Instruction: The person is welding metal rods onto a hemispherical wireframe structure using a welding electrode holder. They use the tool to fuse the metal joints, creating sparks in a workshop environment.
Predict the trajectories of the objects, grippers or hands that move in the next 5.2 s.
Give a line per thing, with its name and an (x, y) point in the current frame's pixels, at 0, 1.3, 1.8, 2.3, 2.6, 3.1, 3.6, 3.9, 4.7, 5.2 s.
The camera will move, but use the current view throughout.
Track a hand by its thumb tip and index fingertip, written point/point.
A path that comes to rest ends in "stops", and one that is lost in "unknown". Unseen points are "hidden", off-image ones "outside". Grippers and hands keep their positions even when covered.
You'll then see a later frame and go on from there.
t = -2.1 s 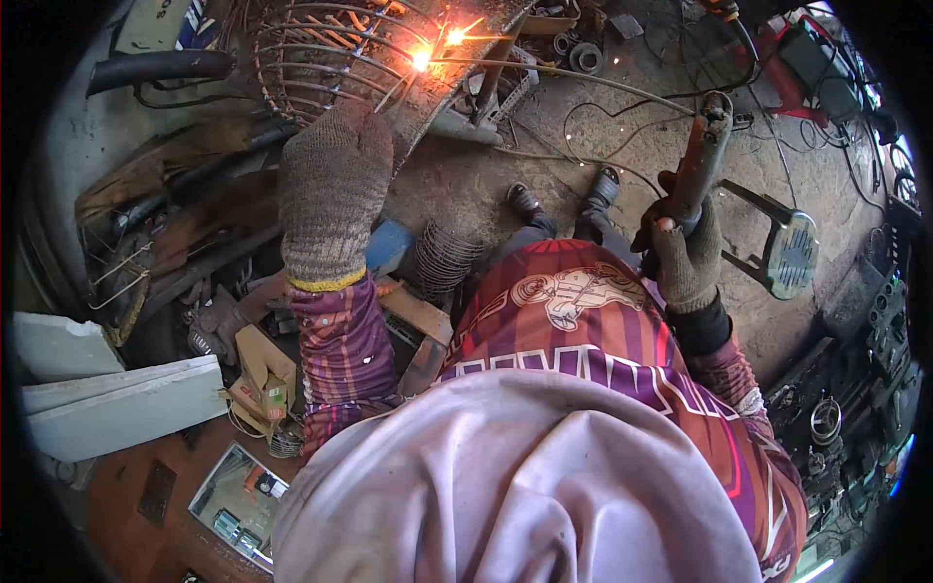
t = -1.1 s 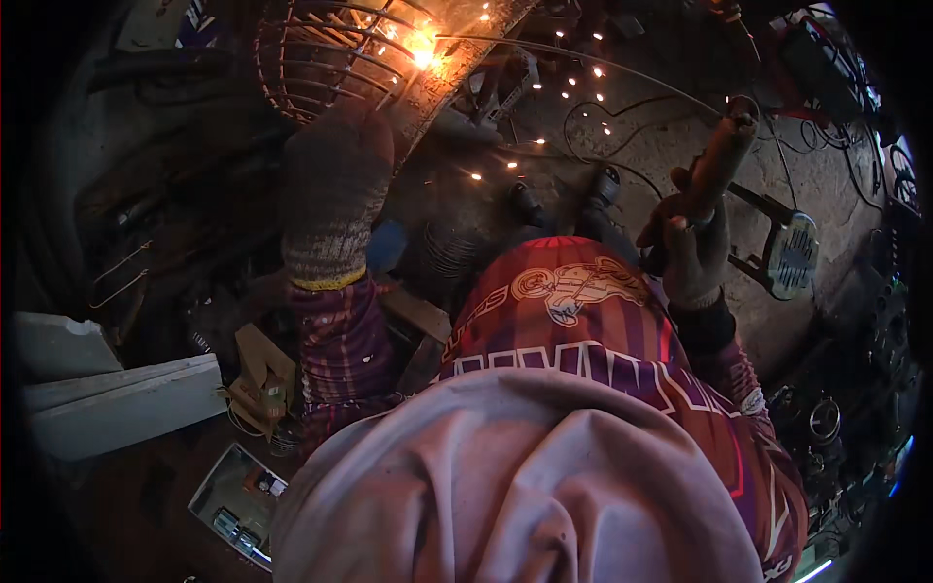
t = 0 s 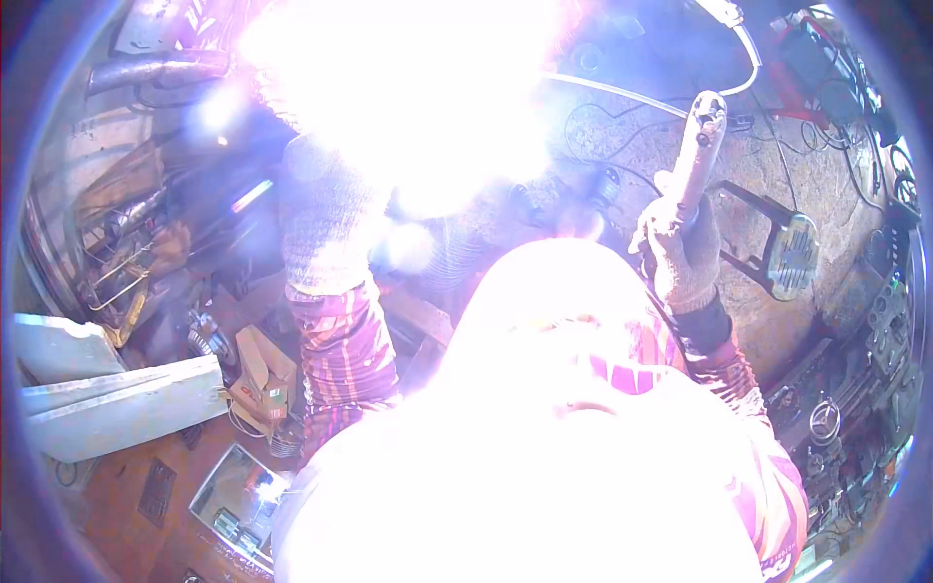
welding electrode holder with rod: (695, 160) (708, 163) (714, 170) (715, 170) (714, 173) (715, 171) (719, 171) (723, 171) (719, 161) (711, 156)
hemispherical metal wireframe basket: hidden (341, 67) (339, 73) (334, 84) (333, 83) (333, 80) (333, 75) stops
left hand: (365, 160)/(363, 151) (377, 136)/(371, 133) (377, 136)/(370, 130) (381, 131)/(376, 124) (378, 132)/(375, 128) (382, 132)/(377, 128) (403, 111)/(394, 103) stops
right hand: (650, 219)/(662, 175) (672, 217)/(669, 178) (671, 223)/(671, 180) (668, 228)/(673, 181) (667, 227)/(673, 183) (668, 225)/(675, 182) (672, 223)/(679, 179) (676, 223)/(681, 180) (675, 213)/(679, 173) (665, 210)/(673, 169)

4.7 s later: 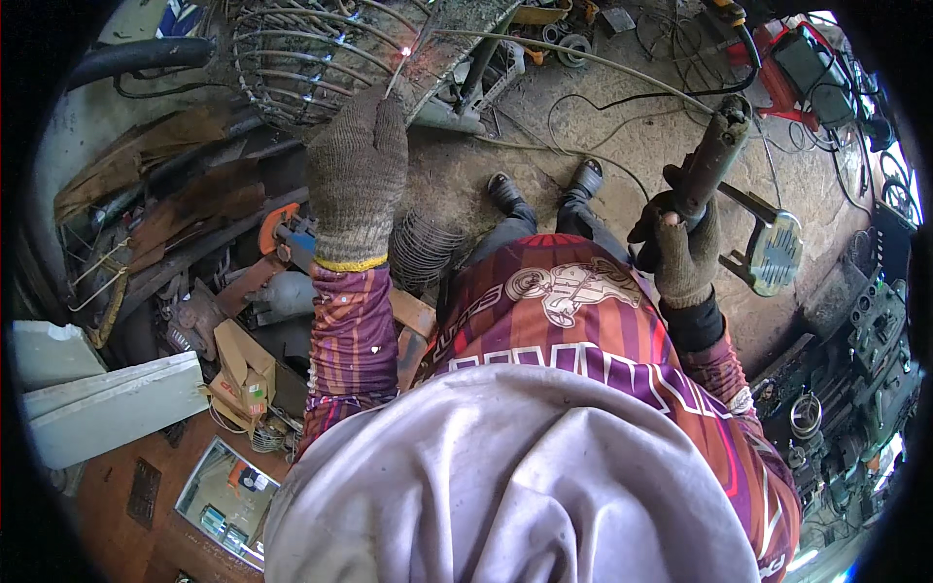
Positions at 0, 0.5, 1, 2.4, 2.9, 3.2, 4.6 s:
right hand: (664, 211)/(669, 170) (655, 207)/(663, 166) (653, 208)/(664, 166) (653, 208)/(664, 169) (646, 208)/(662, 167) (645, 209)/(663, 168) (656, 211)/(662, 175)

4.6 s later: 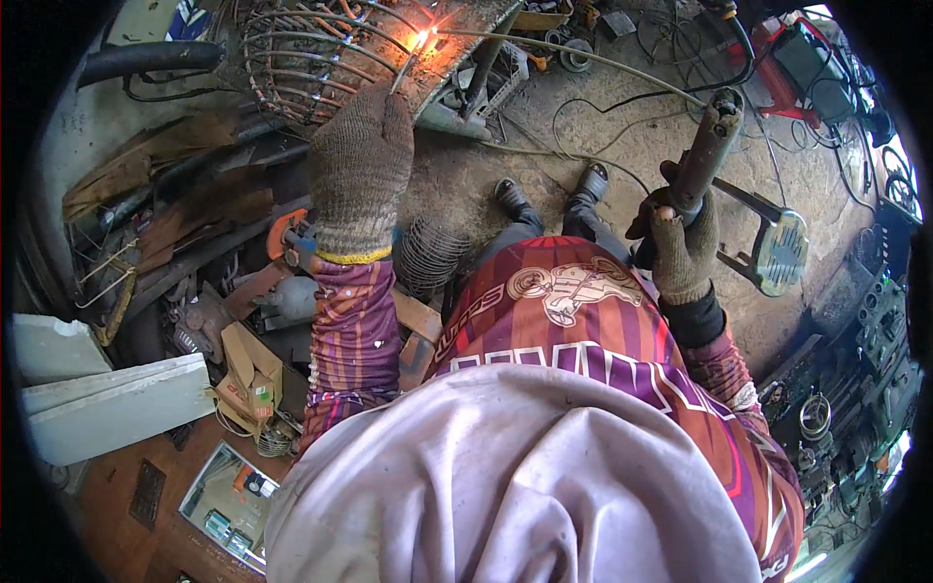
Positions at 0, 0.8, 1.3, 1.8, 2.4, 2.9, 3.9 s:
left hand: (396, 97)/(384, 87) (388, 122)/(379, 109) (395, 100)/(384, 94) (395, 97)/(384, 87) (395, 99)/(383, 89) (405, 100)/(391, 94) (396, 94)/(387, 89)

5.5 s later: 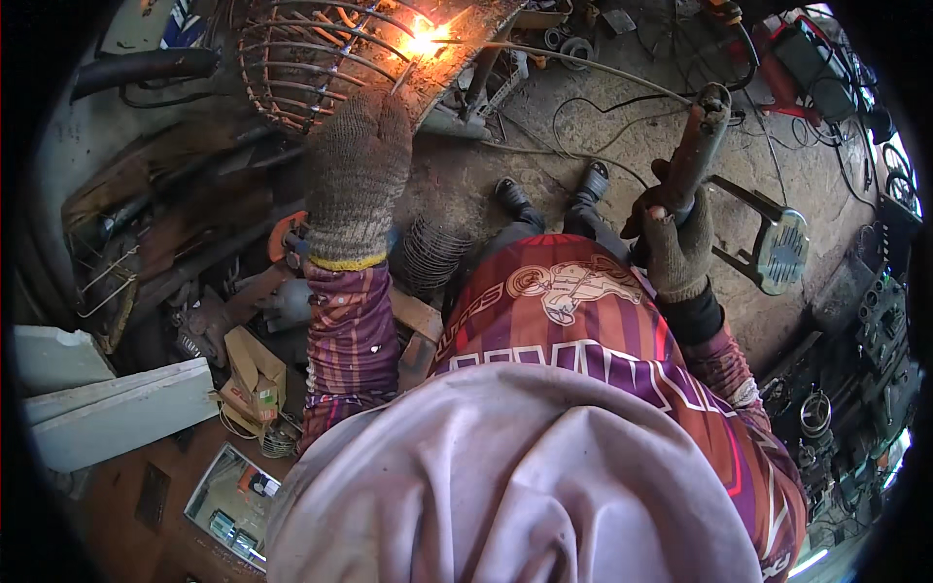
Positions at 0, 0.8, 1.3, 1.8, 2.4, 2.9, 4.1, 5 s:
left hand: (396, 98)/(384, 112) (394, 90)/(383, 90) (402, 106)/(388, 100) (392, 90)/(382, 97) (396, 91)/(383, 96) (396, 88)/(385, 99) (391, 90)/(379, 91) (401, 108)/(382, 101)

